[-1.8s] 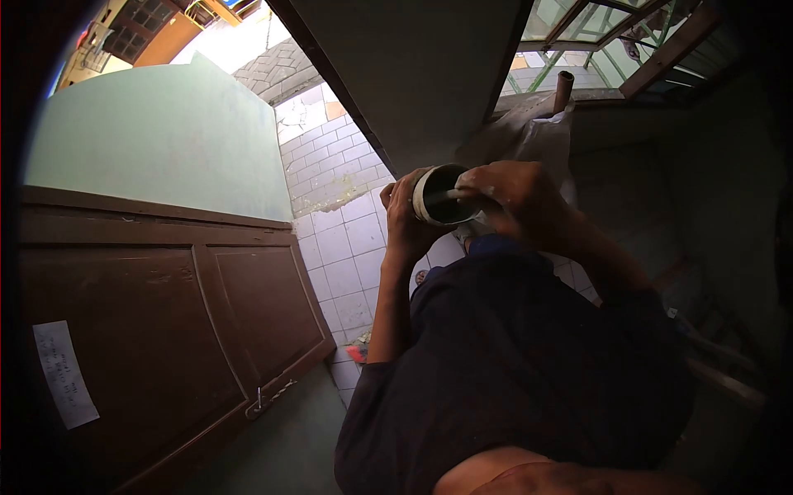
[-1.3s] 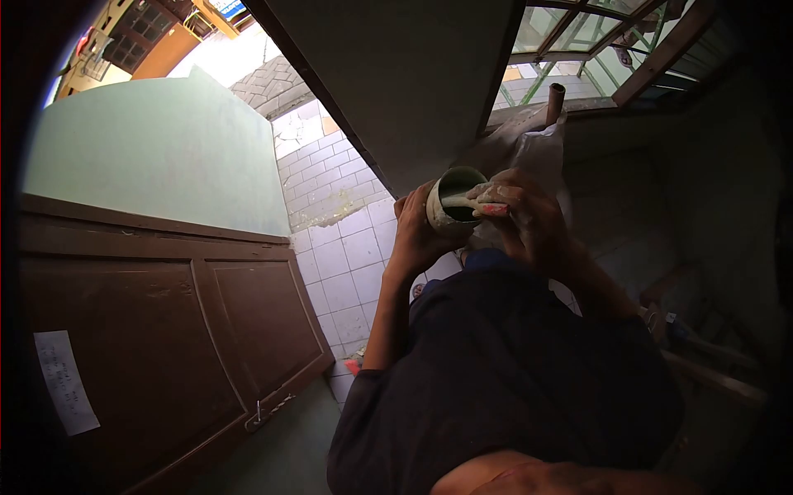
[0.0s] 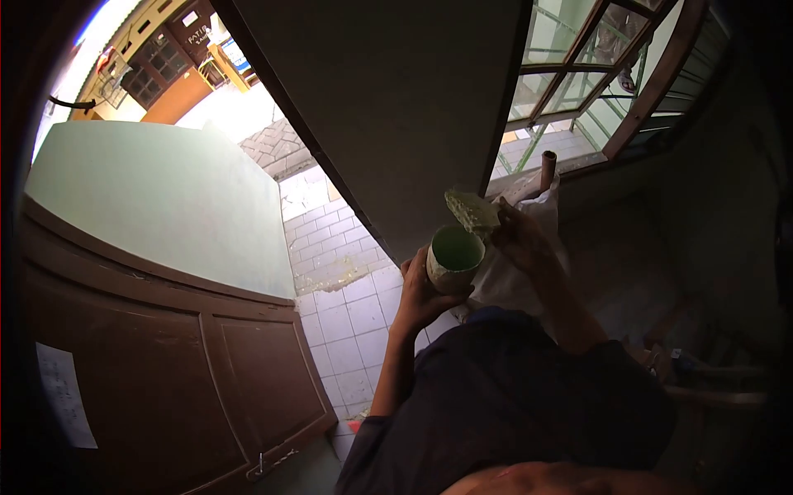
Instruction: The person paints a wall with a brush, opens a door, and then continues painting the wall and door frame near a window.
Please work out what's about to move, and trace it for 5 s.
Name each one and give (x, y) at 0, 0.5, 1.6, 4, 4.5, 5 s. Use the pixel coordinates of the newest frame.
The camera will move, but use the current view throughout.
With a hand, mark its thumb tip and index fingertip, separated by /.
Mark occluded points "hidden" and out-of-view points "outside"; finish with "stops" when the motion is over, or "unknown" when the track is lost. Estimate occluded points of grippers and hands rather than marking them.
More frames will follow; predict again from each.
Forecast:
small green paint container: (454, 257) (451, 256) hidden hidden (458, 274) (456, 278)
paint-covered brush with red handle tip: (481, 218) (547, 30) hidden hidden outside (395, 28)
right hand: (504, 201)/(500, 207) (588, 28)/(590, 22) unknown

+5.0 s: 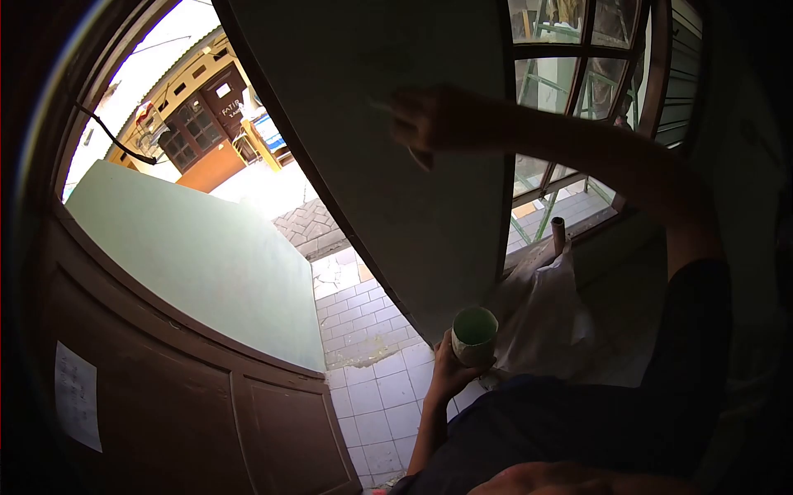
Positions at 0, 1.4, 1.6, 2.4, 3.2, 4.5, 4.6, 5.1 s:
small green paint container: (473, 335) hidden hidden (432, 371) (409, 387) (416, 406) (423, 403) (445, 385)
paint-covered brush with red handle tip: (399, 121) hidden hidden hidden (397, 186) (430, 328) (447, 334) (502, 318)

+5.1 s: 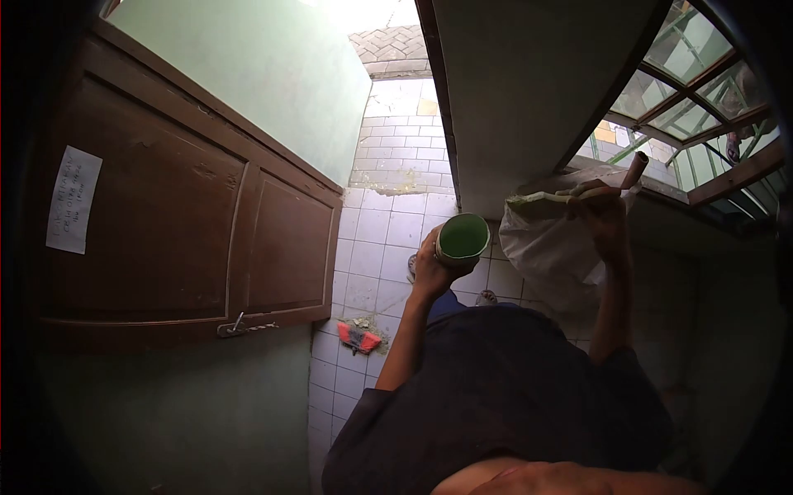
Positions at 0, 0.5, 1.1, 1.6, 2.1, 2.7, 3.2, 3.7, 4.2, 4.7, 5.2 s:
small green paint container: (461, 240) (479, 237) (484, 234) (493, 233) (500, 243) (497, 252) (495, 259) (490, 263) (485, 264) (509, 269) (529, 279)
paint-covered brush with red handle tip: (558, 200) (525, 225) (502, 235) (512, 233) (513, 243) (508, 250) (506, 256) (506, 259) (496, 264) (536, 269) (568, 280)
left hand: (474, 260)/(457, 229) (484, 257)/(470, 219) (491, 255)/(478, 212) (500, 257)/(490, 206) (504, 263)/(497, 215) unknown
right hand: (568, 203)/(570, 198) (542, 223)/(556, 210) (511, 244)/(516, 231) (517, 243)/(515, 234) (522, 255)/(518, 248) (520, 260)/(512, 249) (517, 267)/(508, 255) (513, 273)/(504, 262) (506, 277)/(501, 270) (538, 284)/(540, 284) (555, 305)/(560, 301)

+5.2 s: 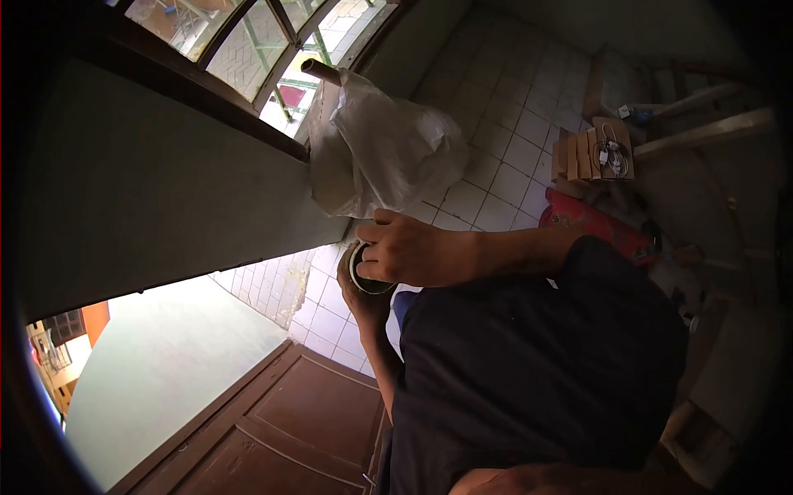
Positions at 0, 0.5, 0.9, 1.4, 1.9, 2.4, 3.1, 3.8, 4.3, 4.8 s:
small green paint container: (369, 267) (384, 292) (381, 304) (378, 319) (349, 271) (338, 199) (338, 239) (336, 275) (318, 285) (309, 304)
paint-covered brush with red handle tip: (363, 252) (385, 302) (382, 333) (380, 345) (344, 276) (332, 193) (318, 219) (323, 249) (318, 229) (289, 256)
left hand: (398, 271)/(356, 248) (408, 300)/(370, 271) unknown
right hand: (386, 274)/(381, 270) (402, 311)/(399, 311) (396, 342)/(394, 343) (391, 344)/(386, 345) (347, 292)/(346, 278) (341, 212)/(332, 199) (320, 221)/(321, 192) (339, 211)/(333, 191) (336, 192)/(330, 195) (324, 239)/(310, 239)

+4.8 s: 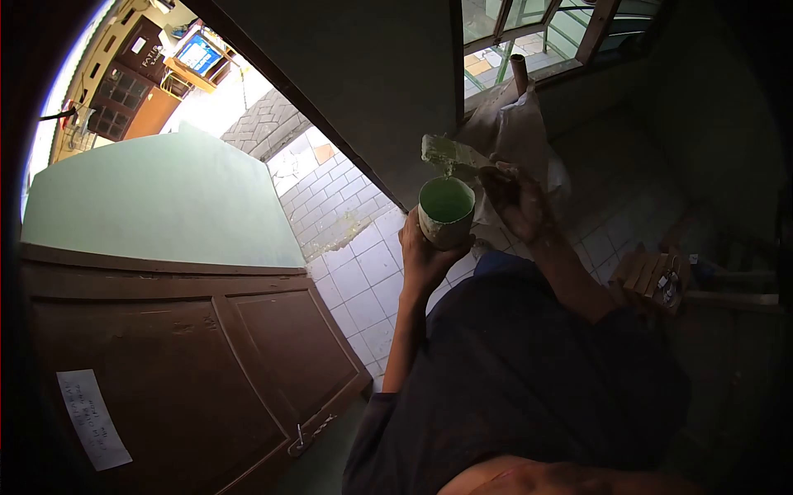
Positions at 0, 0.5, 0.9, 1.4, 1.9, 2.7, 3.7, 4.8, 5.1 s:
small green paint container: (446, 210) (403, 193) (369, 195) (353, 191) (351, 184) (356, 189) (360, 195) (370, 203) (366, 204)
paint-covered brush with red handle tip: (466, 160) (427, 115) (375, 118) (366, 127) (362, 127) (306, 51) (329, 116) (324, 101) (323, 96)
left hand: (469, 239)/(436, 205) (433, 209)/(402, 192) (401, 199)/(366, 192) (382, 201)/(347, 188) (380, 196)/(350, 182) (386, 202)/(355, 187) (389, 208)/(356, 192) (401, 219)/(369, 200) (397, 219)/(366, 202)
right hand: (508, 166)/(493, 160) (429, 132)/(436, 115) (386, 132)/(376, 114) (385, 135)/(367, 126) (385, 130)/(356, 120) (317, 62)/(301, 58) (348, 126)/(332, 122) (268, 40)/(264, 40) (334, 110)/(330, 110)

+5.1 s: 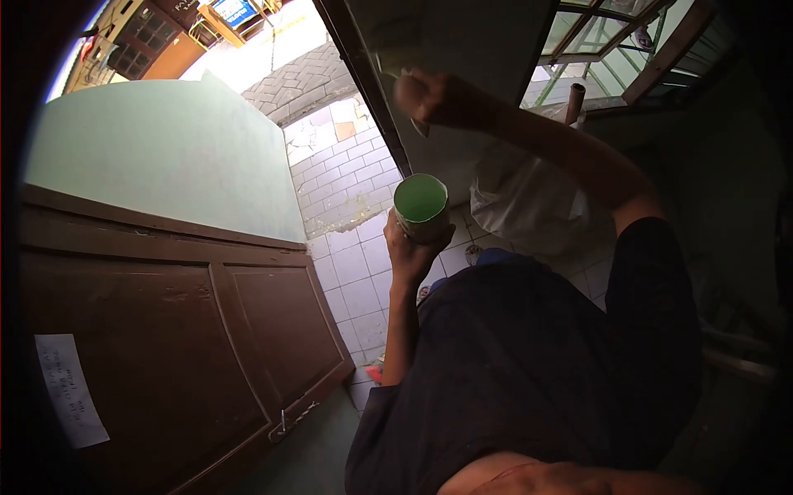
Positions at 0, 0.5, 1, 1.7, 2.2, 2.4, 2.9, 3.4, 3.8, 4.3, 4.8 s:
small green paint container: (421, 205) (423, 210) (426, 208) (432, 206) (435, 205) (431, 208) (415, 220) (407, 226) (409, 225) (423, 219) (427, 212)
paint-covered brush with red handle tip: (404, 78) (432, 112) (452, 138) (444, 83) (430, 47) (423, 29) (403, 96) (404, 86) (448, 41) (467, 114) (507, 140)
left hand: (451, 228)/(421, 203) (453, 232)/(424, 206) (456, 230)/(427, 204) (461, 229)/(432, 203) (464, 229)/(437, 203) (460, 230)/(432, 205) (446, 239)/(413, 217) (438, 243)/(405, 221) (441, 242)/(409, 220) (442, 234)/(411, 199) (439, 223)/(409, 185)
right hand: (412, 96)/(409, 95) outside (456, 143)/(451, 137) (447, 101)/(441, 94) outside (428, 41)/(428, 38) (418, 107)/(414, 109) (414, 111)/(413, 109) (460, 66)/(454, 58) (470, 127)/(465, 120) (520, 141)/(522, 140)

